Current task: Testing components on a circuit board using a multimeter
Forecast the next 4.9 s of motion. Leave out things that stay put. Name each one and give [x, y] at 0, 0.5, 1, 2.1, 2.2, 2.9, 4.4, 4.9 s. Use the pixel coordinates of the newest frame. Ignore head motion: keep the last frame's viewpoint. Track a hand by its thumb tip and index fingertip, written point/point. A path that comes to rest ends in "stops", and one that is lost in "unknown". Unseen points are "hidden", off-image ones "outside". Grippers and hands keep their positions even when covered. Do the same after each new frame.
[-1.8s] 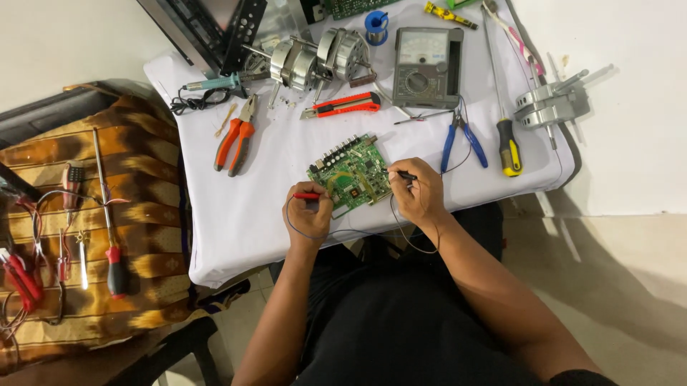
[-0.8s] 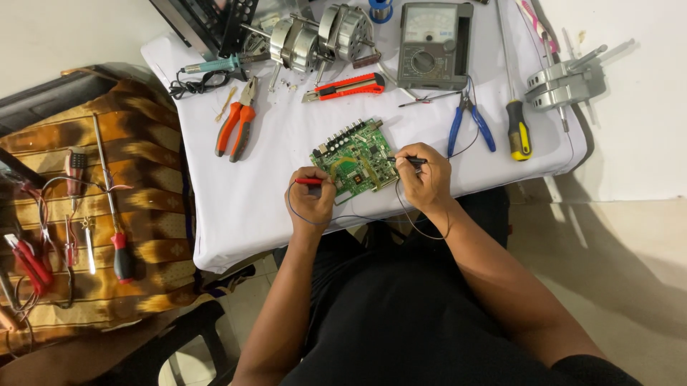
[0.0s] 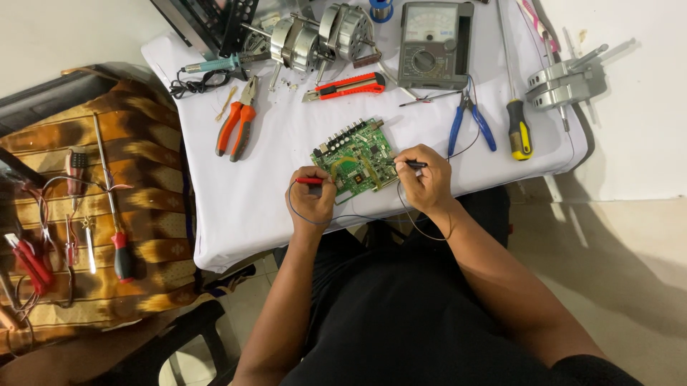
black multimeter probe: [413, 163] [405, 170] [405, 170] [401, 170] [403, 169] [411, 165] hidden hidden
right hand: [399, 161]/[396, 162] [390, 166]/[387, 167] [389, 167]/[388, 169] [389, 167]/[385, 167] [390, 167]/[386, 168] [395, 162]/[389, 157] [368, 166]/[361, 147] unknown

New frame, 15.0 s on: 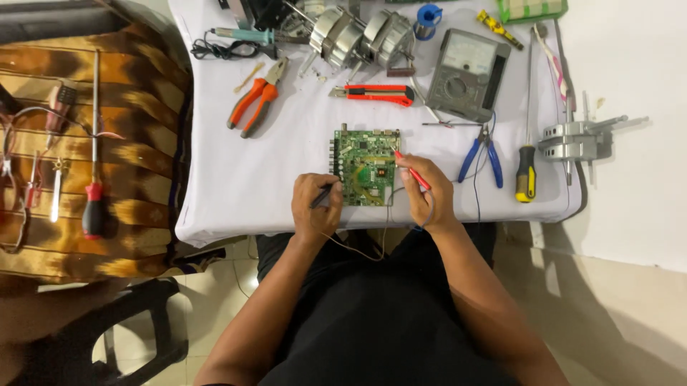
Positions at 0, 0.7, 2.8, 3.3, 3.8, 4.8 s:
red multimeter probe: [413, 172] [399, 188] hidden hidden hidden [398, 193]
black multimeter probe: [321, 195] [346, 195] hidden hidden hidden [344, 193]
left hand: [338, 184]/[337, 182] [361, 189]/[360, 178] unknown
right hand: [403, 172]/[398, 163] [388, 187]/[385, 177] unknown

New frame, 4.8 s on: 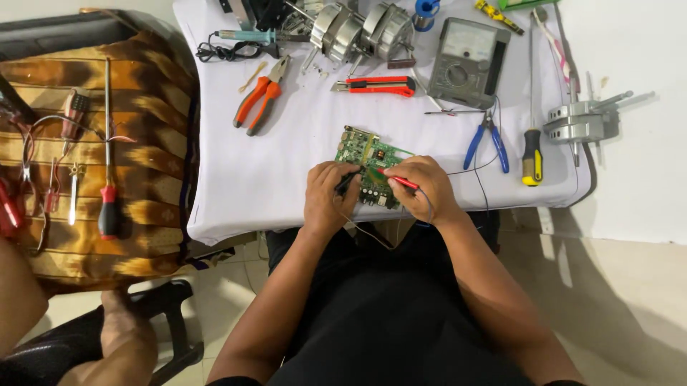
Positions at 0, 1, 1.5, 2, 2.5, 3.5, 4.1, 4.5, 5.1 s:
black multimeter probe: [346, 181] [338, 157] stops
left hand: [360, 177]/[358, 168] [360, 160]/[355, 160] [358, 158]/[351, 160] stops

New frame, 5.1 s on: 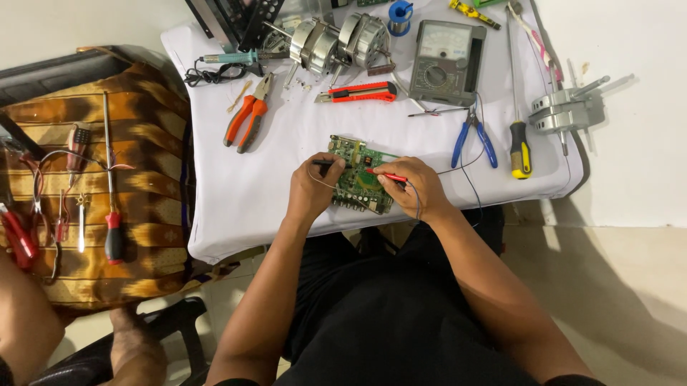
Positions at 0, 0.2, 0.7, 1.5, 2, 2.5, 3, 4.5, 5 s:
small green circuit board: [362, 175] [362, 175] [362, 175] [363, 174] [360, 178] [360, 178] [357, 166] [339, 156] [339, 156]
red multimeter probe: [388, 176] [388, 176] [389, 176] [415, 160] [405, 166] [404, 165] [410, 158] [390, 170] [389, 169]
black multimeter probe: [323, 162] [323, 162] [325, 162] [329, 178] [317, 184] [311, 186] [309, 184] [344, 187] [345, 185]
left hand: [340, 165]/[340, 165] [341, 165]/[340, 165] [344, 166]/[342, 166] [347, 174]/[344, 172] [330, 172]/[329, 170] [320, 174]/[320, 172] [321, 173]/[318, 170] [357, 180]/[354, 174] [358, 179]/[355, 173]
right hand: [377, 176]/[375, 171] [378, 176]/[375, 171] [379, 175]/[375, 171] [403, 159]/[400, 155] [397, 165]/[394, 161] [395, 164]/[393, 160] [401, 157]/[401, 149] [382, 172]/[380, 164] [379, 171]/[377, 163]

